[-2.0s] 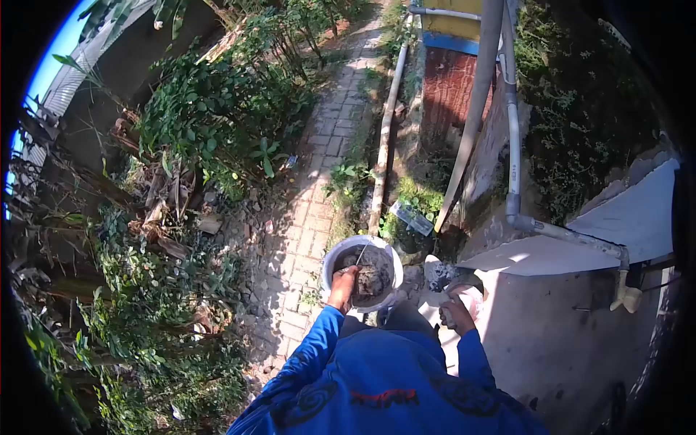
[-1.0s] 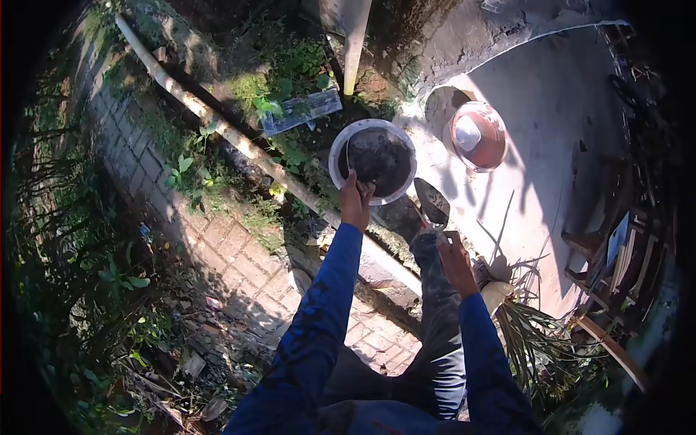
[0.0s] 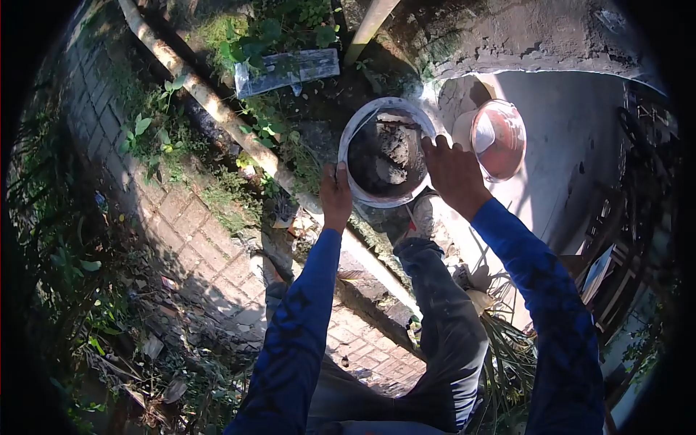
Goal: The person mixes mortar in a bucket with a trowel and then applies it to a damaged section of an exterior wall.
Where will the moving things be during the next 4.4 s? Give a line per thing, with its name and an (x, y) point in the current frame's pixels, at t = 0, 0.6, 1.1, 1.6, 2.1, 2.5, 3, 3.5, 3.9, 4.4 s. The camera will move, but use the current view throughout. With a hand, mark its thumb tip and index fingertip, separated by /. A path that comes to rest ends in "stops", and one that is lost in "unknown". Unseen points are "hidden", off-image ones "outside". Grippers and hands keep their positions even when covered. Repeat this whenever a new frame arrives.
pointed trowel with pale handle: (418, 139) (404, 180) (388, 160) (393, 168) (405, 183) (404, 172) (417, 150) (372, 187) (413, 198) (414, 192)
left hand: (342, 165)/(341, 167) (337, 171)/(340, 172) (337, 174)/(341, 179) (346, 170)/(346, 170) (354, 166)/(354, 166) (360, 164)/(357, 163) (347, 168)/(345, 167) (337, 170)/(339, 172) (342, 179)/(340, 181) (356, 173)/(349, 170)
right hand: (434, 161)/(431, 146) (406, 187)/(404, 185) (406, 165)/(386, 163) (405, 189)/(401, 179) (416, 195)/(418, 176) (417, 193)/(414, 176) (422, 167)/(419, 156) (383, 181)/(373, 193) (437, 192)/(418, 204) (417, 189)/(418, 200)

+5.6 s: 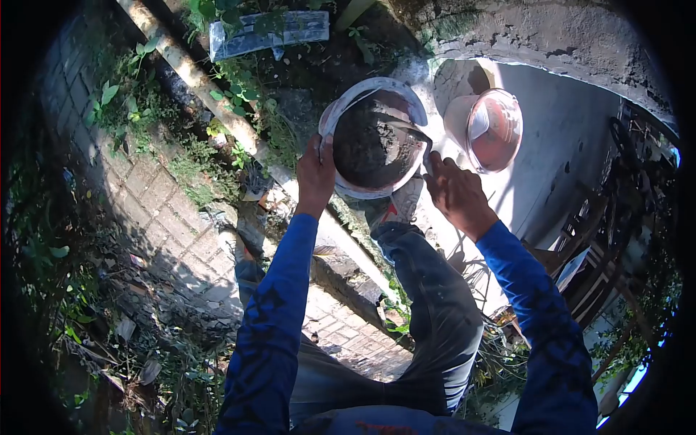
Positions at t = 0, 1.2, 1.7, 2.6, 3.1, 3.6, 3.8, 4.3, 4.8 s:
white-rimmed mortar bucket: (375, 137) (355, 151) (356, 154) (351, 154) (354, 154) (360, 155) (362, 156) (367, 156) (368, 155)
pointed trowel with pale handle: (424, 142) (400, 184) (371, 186) (371, 186) (371, 186) (376, 189) (403, 176) (409, 152) (399, 142)
left hand: (329, 137)/(323, 136) (298, 149)/(290, 147) (299, 159)/(290, 155) (296, 158)/(290, 156) (296, 157)/(292, 156) (306, 159)/(297, 157) (311, 161)/(302, 159) (322, 160)/(320, 160) (331, 153)/(327, 158)
right hand: (431, 178)/(433, 156) (397, 218)/(397, 204) (375, 174)/(375, 166) (358, 131)/(352, 118) (429, 115)/(435, 104) (375, 209)/(386, 193) (404, 192)/(412, 176) (415, 185)/(417, 166) (414, 162)/(410, 156)

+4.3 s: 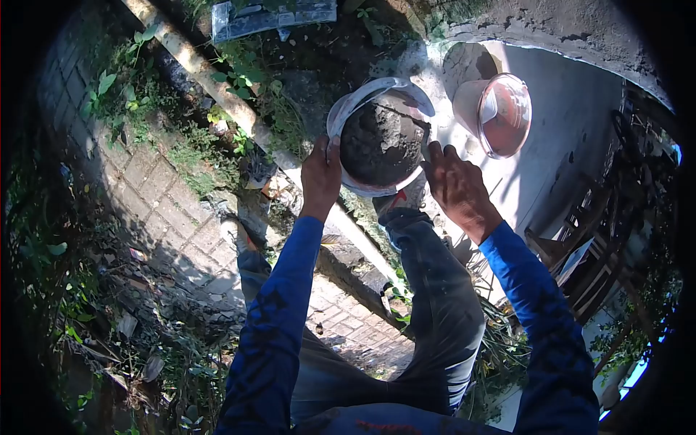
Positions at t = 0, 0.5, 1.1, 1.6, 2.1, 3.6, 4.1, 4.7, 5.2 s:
white-rimmed mortar bucket: (381, 136) (381, 135) (385, 131) (390, 138) (386, 144) (381, 144) (382, 144) (390, 145) (396, 142)
pointed trowel with pale handle: (424, 132) (410, 124) (370, 159) (410, 177) (393, 172) (405, 151) (384, 143) (416, 121) (386, 178)
left hand: (334, 139)/(331, 140) (342, 133)/(337, 139) (339, 129)/(336, 134) (355, 136)/(349, 137) (338, 151)/(335, 154) (331, 149)/(324, 147) (330, 145)/(324, 144) (353, 146)/(348, 147) (354, 142)/(350, 140)
right hand: (431, 166)/(433, 146) (426, 145)/(422, 138) (385, 157)/(370, 170) (443, 179)/(424, 193) (392, 182)/(395, 182) (402, 182)/(407, 164) (386, 170)/(391, 162) (427, 141)/(431, 138) (397, 176)/(388, 181)

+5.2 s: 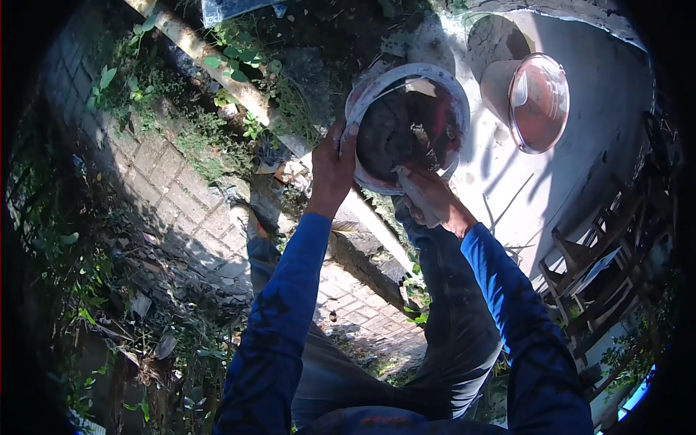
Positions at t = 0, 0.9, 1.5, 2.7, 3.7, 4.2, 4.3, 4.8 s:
white-rimmed mortar bucket: (407, 128) (415, 134) (185, 370) outside hidden hidden hidden hidden
pointed trowel with pale handle: (398, 170) (432, 188) (252, 353) outside hidden hidden hidden hidden
left hand: (355, 128)/(352, 126) (394, 138)/(388, 132) (170, 376)/(174, 359) outside unknown
right hand: (409, 169)/(400, 173) (435, 180)/(435, 191) (273, 377)/(280, 353) outside unknown

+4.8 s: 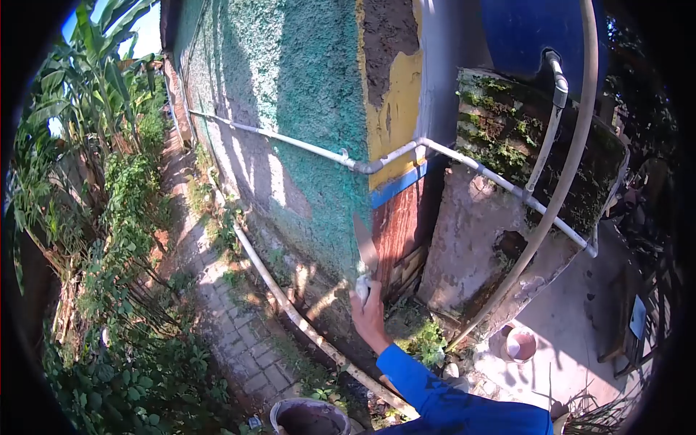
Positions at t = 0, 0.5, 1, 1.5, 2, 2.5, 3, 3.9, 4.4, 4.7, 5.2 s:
white-rimmed mortar bucket: (310, 419) (339, 379) (344, 346) (346, 349) (350, 331) (336, 361) (310, 385) (357, 345) (361, 327) (363, 328) (361, 310)
pointed trowel with pale handle: (364, 269) (389, 357) (371, 363) (367, 366) (448, 280) (668, 207) (406, 10) (383, 335) (370, 345) (384, 345) (446, 277)
left hand: (284, 421)/(289, 427) (310, 376)/(314, 385) (317, 329)/(320, 342) (325, 324)/(323, 335) (316, 318)/(321, 318) (303, 349)/(308, 354) (291, 389)/(292, 391) (331, 327)/(333, 337) (349, 293)/(339, 304) (345, 295)/(342, 304) (335, 289)/(340, 293)
right hand: (355, 289)/(368, 278) (402, 376)/(403, 367) (388, 369)/(391, 364) (378, 364)/(377, 367) (468, 300)/(445, 294) (657, 166)/(654, 181) (399, 37)/(417, 35) (397, 347)/(398, 338) (379, 352)/(380, 350) (401, 345)/(395, 352) (468, 292)/(443, 287)

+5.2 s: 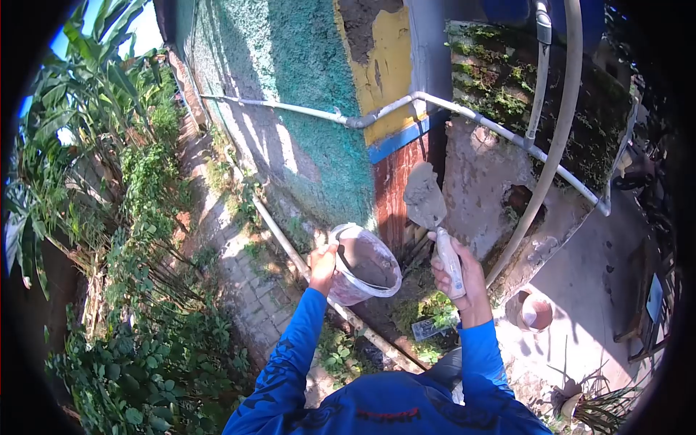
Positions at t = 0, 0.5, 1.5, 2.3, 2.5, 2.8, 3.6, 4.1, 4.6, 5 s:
white-rimmed mortar bucket: (361, 264) (350, 275) (367, 297) (365, 282) (366, 284) (364, 274) (342, 284) (339, 310) (344, 327) (326, 345)
pointed trowel with pale handle: (434, 223) (592, 134) (400, 289) (375, 300) (384, 304) (396, 286) (610, 81) (345, 185) (361, 105) (344, 72)
left hand: (334, 243)/(339, 248) (324, 253)/(326, 258) (340, 281)/(342, 284) (352, 252)/(343, 265) (346, 252)/(343, 264) (335, 251)/(341, 252) (315, 273)/(315, 278) (316, 305)/(319, 311) (317, 322)/(319, 328) (303, 341)/(306, 348)
right hand: (458, 239)/(433, 235) (553, 98)/(561, 114) (410, 312)/(413, 300) (382, 303)/(388, 307) (393, 303)/(392, 310) (419, 284)/(403, 293) (565, 33)/(581, 58) (343, 203)/(353, 190) (371, 113)/(353, 114) (352, 72)/(336, 76)

